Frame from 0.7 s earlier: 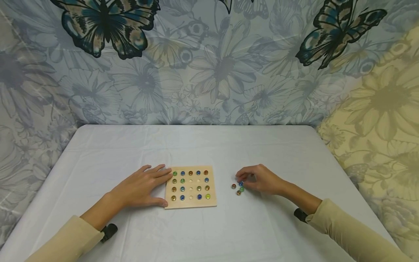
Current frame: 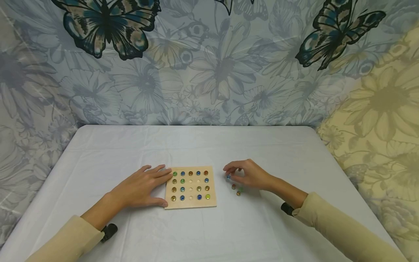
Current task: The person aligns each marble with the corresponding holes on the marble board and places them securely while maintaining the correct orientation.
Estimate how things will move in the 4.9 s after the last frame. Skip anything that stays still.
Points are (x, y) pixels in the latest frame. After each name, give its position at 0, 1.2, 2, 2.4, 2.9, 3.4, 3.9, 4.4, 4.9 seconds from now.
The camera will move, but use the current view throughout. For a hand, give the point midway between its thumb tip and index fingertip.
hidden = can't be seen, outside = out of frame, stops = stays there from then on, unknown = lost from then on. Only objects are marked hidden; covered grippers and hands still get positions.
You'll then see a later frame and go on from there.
blue glass marble: (228, 177) (201, 178) (199, 180) stops
right hand: (233, 175) (204, 177) (201, 178) (209, 175) (226, 178) (243, 180) (247, 188) stops

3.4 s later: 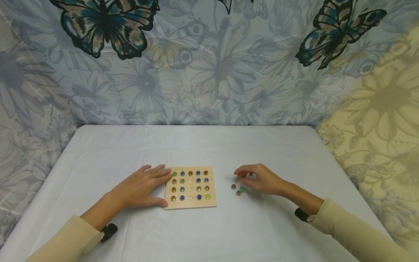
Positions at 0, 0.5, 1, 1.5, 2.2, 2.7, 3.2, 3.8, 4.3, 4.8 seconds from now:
green glass marble: (242, 189) (242, 189) (242, 189) (240, 188) (232, 182) (213, 181) (198, 188) (190, 197) stops
right hand: (243, 180) (246, 188) (246, 188) (244, 186) (236, 179) (216, 179) (201, 187) (192, 196) (201, 186) (224, 180)

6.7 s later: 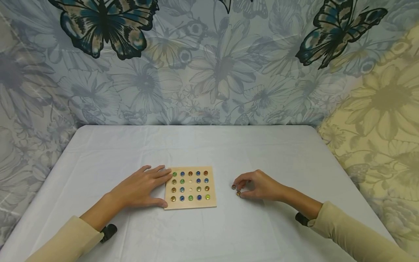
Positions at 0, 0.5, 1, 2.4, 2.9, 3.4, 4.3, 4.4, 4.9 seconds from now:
amber glass marble: (238, 193) (237, 192) (234, 189) (198, 188) (191, 188) stops
right hand: (243, 192) (242, 192) (238, 189) (202, 186) (194, 187) (196, 184) (234, 178) (235, 180) (238, 185)

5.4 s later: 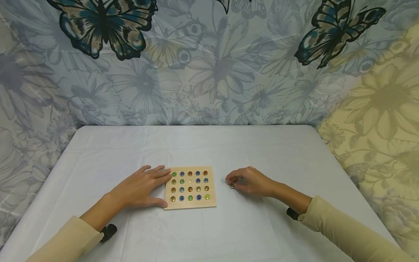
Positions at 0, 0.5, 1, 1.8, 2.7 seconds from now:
reddish-brown glass marble: (232, 186) (230, 185) (222, 179) (203, 177) (190, 180)
right hand: (236, 186) (233, 183) (225, 177) (206, 174) (191, 179)

